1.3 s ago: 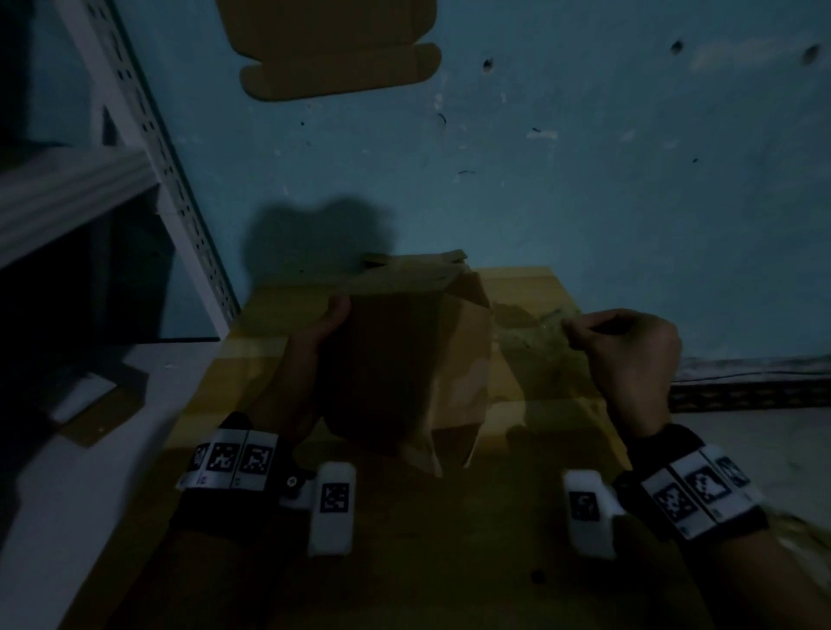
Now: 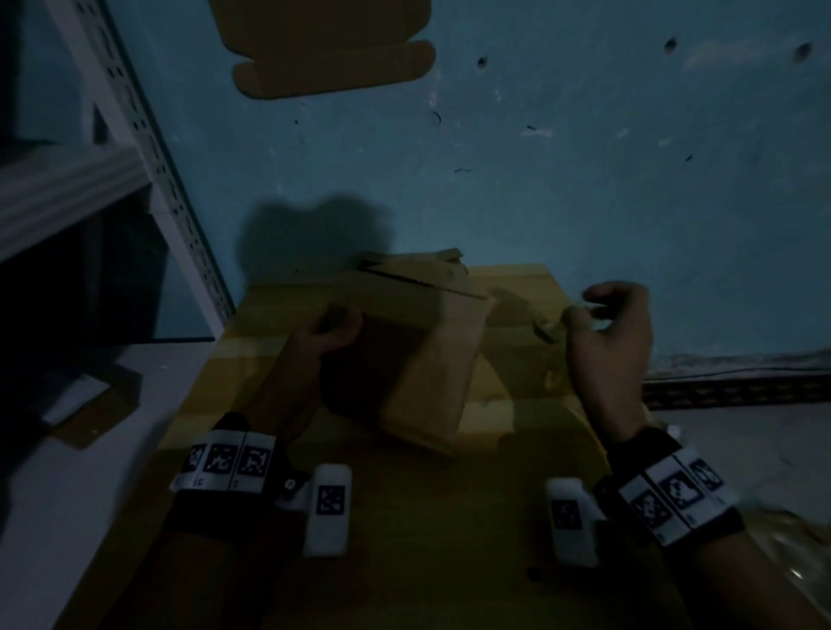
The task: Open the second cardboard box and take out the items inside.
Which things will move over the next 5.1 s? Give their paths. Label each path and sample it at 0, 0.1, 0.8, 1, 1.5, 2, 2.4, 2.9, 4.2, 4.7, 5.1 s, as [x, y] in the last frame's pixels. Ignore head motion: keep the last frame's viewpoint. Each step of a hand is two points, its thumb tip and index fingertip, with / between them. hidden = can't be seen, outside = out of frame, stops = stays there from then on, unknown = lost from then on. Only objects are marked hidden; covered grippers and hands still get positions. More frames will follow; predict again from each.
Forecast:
small brown cardboard box: [405, 357] [416, 346] [431, 336] [432, 343] [432, 365] [441, 361] [461, 344] [393, 314] [449, 315] stops
strip of clear packing tape: [535, 318] [540, 317] [519, 312] stops
left hand: [360, 312]/[376, 313] [379, 316]/[365, 298] [359, 303]/[378, 275] [385, 327]/[384, 291] [409, 387]/[393, 323] [383, 373]/[394, 301] [419, 411]/[397, 282] [357, 297]/[354, 280] [426, 366]/[381, 285] [429, 374]/[394, 293] [420, 384]/[405, 314]
right hand: [570, 311]/[592, 294] [546, 304]/[559, 295] [478, 333]/[484, 320] [468, 348]/[484, 320] [451, 372]/[475, 323] [513, 343]/[487, 307] [540, 319]/[511, 298] [481, 326]/[483, 281] [455, 348]/[505, 279] [453, 358]/[499, 284] [455, 359]/[499, 285]

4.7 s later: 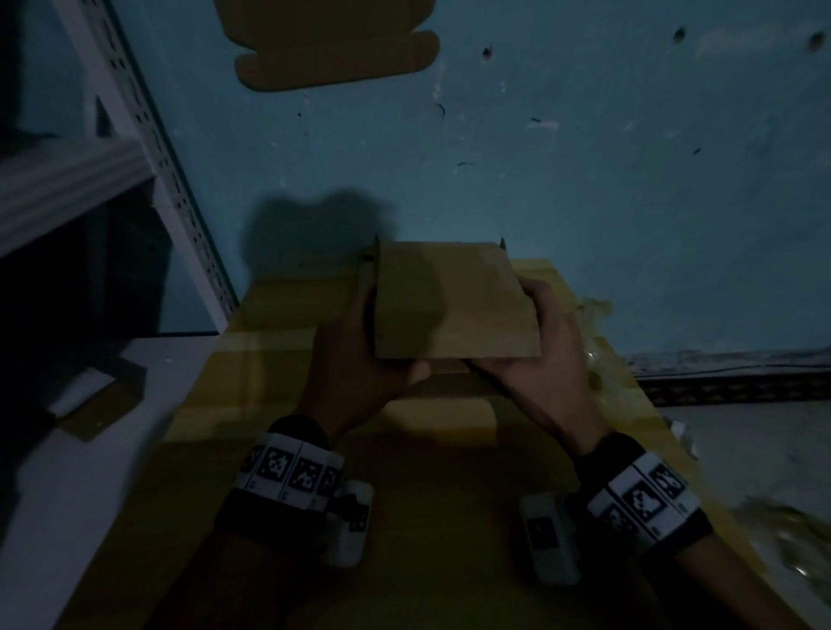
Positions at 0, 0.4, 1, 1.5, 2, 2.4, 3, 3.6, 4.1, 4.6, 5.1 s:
small brown cardboard box: [452, 305] [453, 302] [463, 298] [426, 292] [415, 321] [409, 307] [432, 293] [415, 296] [413, 284] [428, 274] [418, 268]
left hand: [432, 368]/[398, 286] [424, 377]/[409, 308] [429, 388]/[399, 296] [376, 290]/[373, 277] [398, 346]/[350, 287] [370, 310]/[345, 275] [351, 297]/[352, 290] [364, 310]/[355, 276] [366, 304]/[360, 291] [366, 326]/[369, 307] [360, 319]/[365, 301]
right hand: [456, 352]/[503, 278] [459, 353]/[503, 279] [525, 348]/[507, 289] [502, 325]/[488, 273] [488, 337]/[487, 296] [486, 324]/[493, 303] [505, 315]/[513, 282] [464, 352]/[463, 341] [473, 333]/[475, 331] [488, 317]/[479, 312] [511, 310]/[490, 316]

